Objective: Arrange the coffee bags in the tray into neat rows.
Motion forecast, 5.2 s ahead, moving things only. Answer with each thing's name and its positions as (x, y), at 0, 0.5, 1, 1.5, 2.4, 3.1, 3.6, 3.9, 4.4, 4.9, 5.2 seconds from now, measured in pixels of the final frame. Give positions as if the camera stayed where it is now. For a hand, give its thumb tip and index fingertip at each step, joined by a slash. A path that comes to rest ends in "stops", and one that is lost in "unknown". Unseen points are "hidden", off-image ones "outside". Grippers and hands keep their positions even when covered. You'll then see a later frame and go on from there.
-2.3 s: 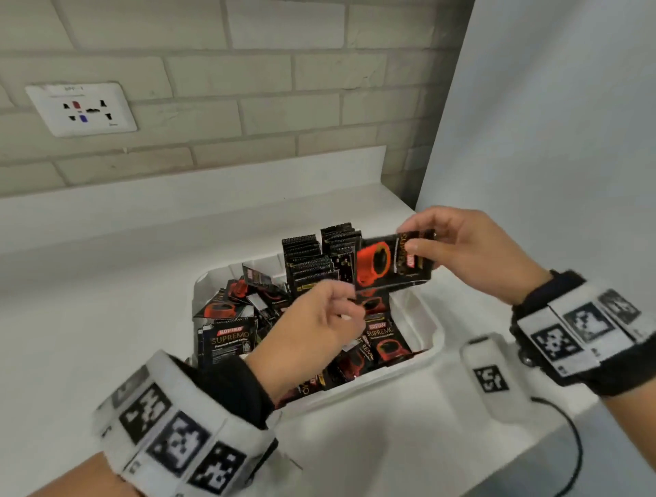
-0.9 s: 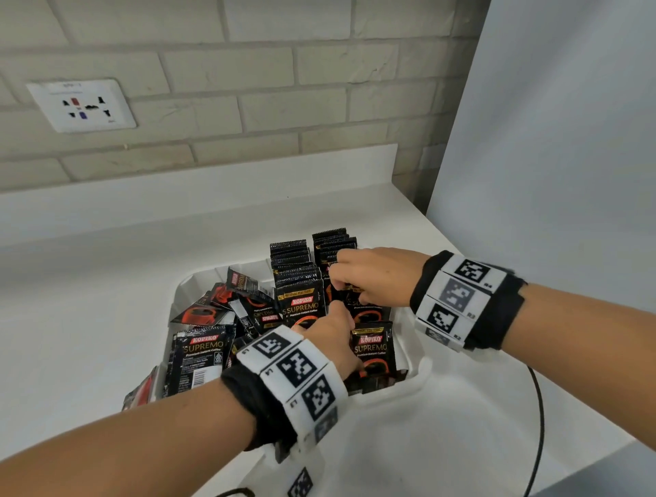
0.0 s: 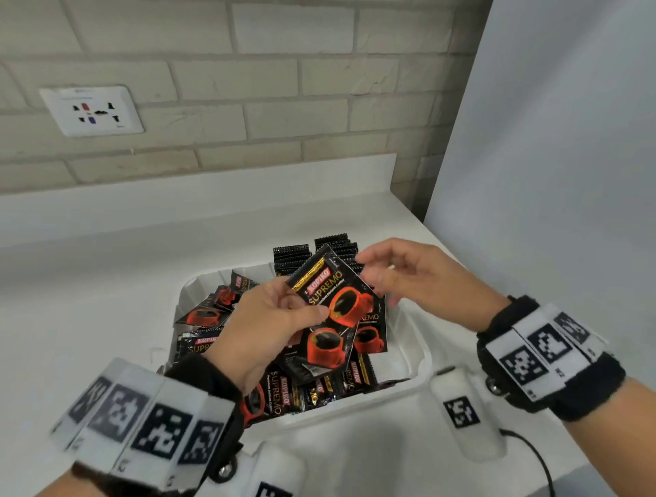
pair of black coffee sachets: (330, 302) (341, 289) (333, 298) (375, 270) (312, 317) (294, 323) (294, 323) (294, 323) (294, 323) (294, 323) hidden
black coffee sachet: (148, 394) (148, 394) (148, 394) (148, 394) (148, 394) (133, 408) (116, 387) (215, 395) (272, 377) (305, 313) (298, 330)
left hand: (331, 312)/(324, 291) (306, 294)/(303, 267) (322, 307)/(315, 276) (322, 274)/(314, 245) (216, 284)/(214, 264) (156, 458)/(136, 360) (124, 428)/(132, 354) (176, 416)/(238, 347) (280, 371)/(289, 301) (291, 347)/(298, 311) (314, 395)/(323, 353)
right hand: (361, 273)/(354, 260) (371, 281)/(374, 279) (334, 308)/(350, 313) (370, 265)/(365, 250) (303, 322)/(295, 297) (290, 321)/(283, 296) (311, 395)/(298, 346) (227, 428)/(238, 350) (292, 387)/(293, 343) (326, 288)/(316, 280) (316, 311)/(312, 301)

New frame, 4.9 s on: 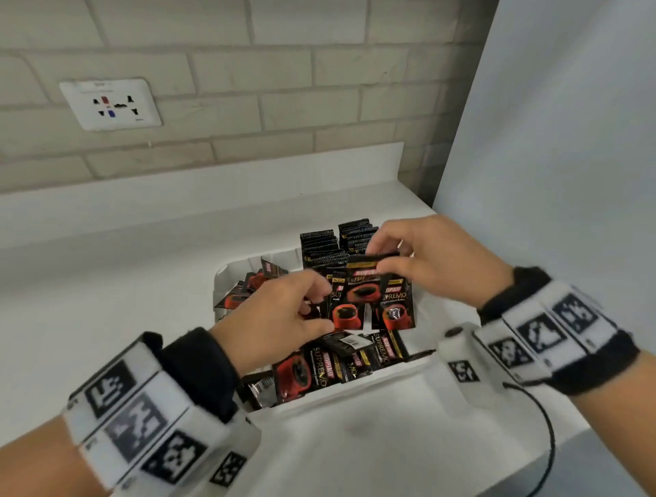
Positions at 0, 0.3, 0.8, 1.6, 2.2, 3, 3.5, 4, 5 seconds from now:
black coffee sachet: (365, 282) (346, 303) (346, 295) (343, 306) (342, 290) stops
bunch of black coffee sachets: hidden (375, 351) (375, 351) (369, 351) (364, 362) (363, 362) (358, 354) (352, 347) (334, 316)
left hand: (339, 320)/(344, 286) (361, 364)/(360, 329) (359, 369)/(355, 344) (364, 372)/(354, 350) (359, 384)/(353, 354) (359, 385)/(357, 336) (360, 371)/(359, 326) (365, 365)/(356, 348) (355, 314)/(353, 302)
right hand: (369, 264)/(360, 256) (351, 289)/(348, 280) (353, 287)/(346, 267) (342, 313)/(324, 305) (377, 333)/(344, 336) (378, 359)/(367, 337) (362, 359)/(354, 343) (347, 345)/(365, 307) (371, 322)/(376, 275)

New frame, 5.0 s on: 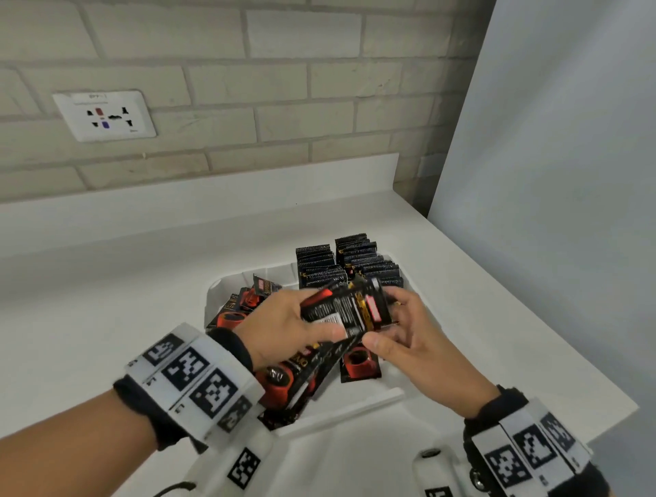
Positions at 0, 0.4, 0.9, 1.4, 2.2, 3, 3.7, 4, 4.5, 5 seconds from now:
bunch of black coffee sachets: (328, 333) (259, 264) (205, 328) (278, 289) (324, 287) (332, 279) (311, 345) (258, 341) (205, 341) (212, 348)
black coffee sachet: hidden (243, 207) (149, 268) (229, 243) (295, 231) (312, 221) (309, 245) (357, 233) (408, 309) (395, 329)
left hand: (350, 330)/(348, 318) (270, 228)/(268, 226) (180, 285)/(203, 267) (274, 257)/(269, 247) (328, 263)/(293, 257) (372, 285)/(339, 258) (332, 318)/(321, 292) (281, 315)/(275, 304) (209, 317)/(221, 301) (227, 321)/(231, 306)
right hand: (366, 340)/(370, 291) (338, 333)/(351, 293) (375, 330)/(365, 313) (330, 370)/(319, 273) (325, 359)/(325, 266) (338, 345)/(353, 259) (333, 260)/(334, 249) (374, 239)/(403, 189) (446, 301)/(405, 305) (392, 315)/(402, 324)

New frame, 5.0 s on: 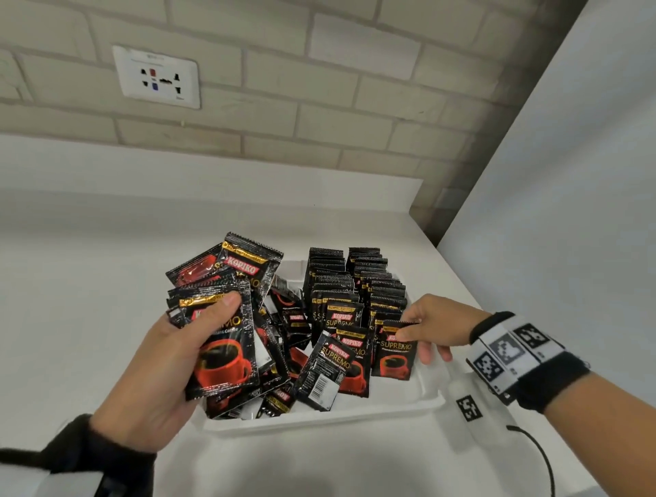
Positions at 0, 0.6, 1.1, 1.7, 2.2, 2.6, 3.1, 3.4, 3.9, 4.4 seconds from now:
bunch of black coffee sachets: (226, 323) (228, 323) (219, 322) (233, 320) (256, 329) (296, 337) (291, 332) (322, 308) (301, 330) (251, 321)
black coffee sachet: (397, 346) (381, 372) stops
black coffee sachet: (324, 371) (316, 373) (312, 367) (355, 353) (348, 373) stops
left hand: (252, 299)/(248, 287) (241, 301)/(252, 289) (240, 287)/(245, 283) (248, 295)/(259, 287) (265, 308)/(270, 310) (311, 328)/(313, 305) (309, 328)/(301, 291) (344, 305)/(332, 289) (304, 305)/(328, 305) (277, 318)/(290, 302)
right hand: (392, 333)/(398, 344) (326, 361)/(298, 324) (321, 352)/(315, 344) (368, 350)/(365, 345) (358, 358)/(350, 355) (318, 288)/(334, 245) (351, 276)/(353, 242) (299, 344)/(334, 272) (299, 357)/(291, 293) (251, 334)/(282, 264)

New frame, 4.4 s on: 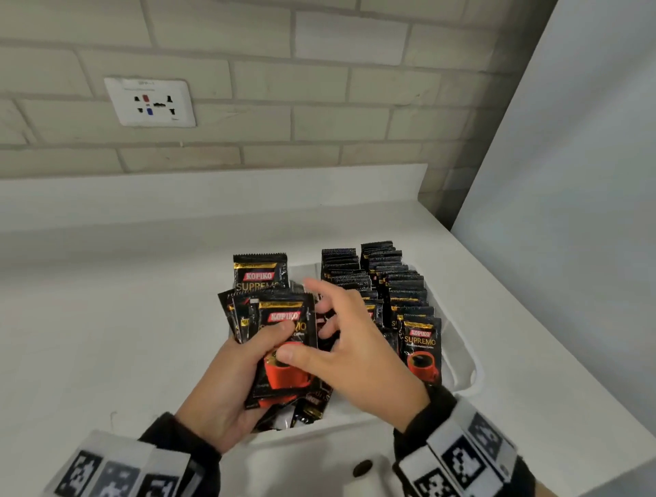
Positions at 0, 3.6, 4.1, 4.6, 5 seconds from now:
bunch of black coffee sachets: (273, 333) hidden hidden (186, 416) (235, 364)
loose heap of black coffee sachets: hidden (276, 328) (268, 367) (284, 336) (284, 336)
right hand: (274, 347)/(296, 273) (263, 312)/(260, 305) (250, 356)/(249, 338) (267, 310)/(265, 311) (279, 261)/(260, 256)

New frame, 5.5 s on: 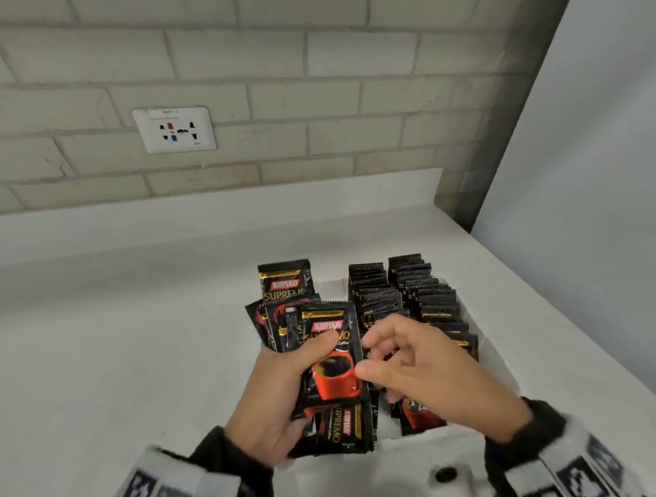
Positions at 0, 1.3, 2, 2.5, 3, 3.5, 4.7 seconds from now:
bunch of black coffee sachets: (308, 338) (316, 319) (312, 339) (300, 341) (304, 326) (308, 318) (176, 292)
small stack of black coffee sachets: hidden (389, 336) (354, 366) (357, 361) (378, 339) (362, 348) (345, 256)
left hand: (345, 344)/(349, 323) (367, 335)/(358, 312) (347, 331)/(353, 326) (343, 351)/(341, 339) (341, 331)/(337, 317) (363, 347)/(333, 306) (233, 289)/(227, 281)
right hand: (346, 367)/(352, 347) (390, 349)/(391, 349) (379, 397)/(374, 394) (355, 408)/(370, 399) (380, 336)/(370, 339) (363, 355)/(367, 327) (344, 242)/(335, 230)

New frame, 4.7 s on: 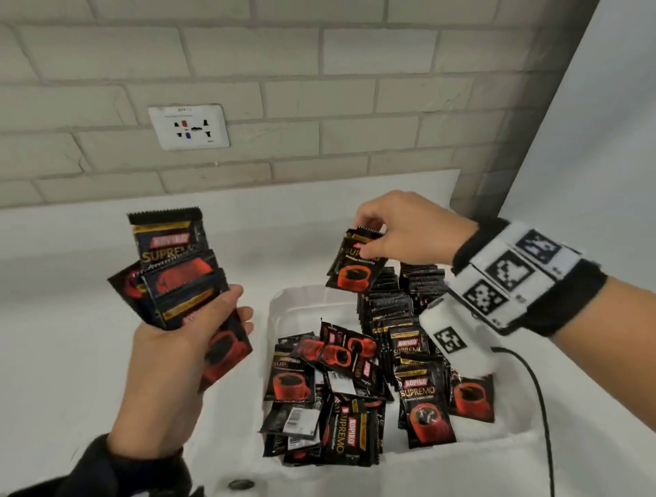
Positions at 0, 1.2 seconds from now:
bunch of black coffee sachets: (182, 292) (220, 318)
small stack of black coffee sachets: (357, 260) (317, 295)
left hand: (241, 292)/(235, 283) (238, 311)/(263, 310)
right hand: (356, 246)/(347, 233) (305, 259)/(301, 243)

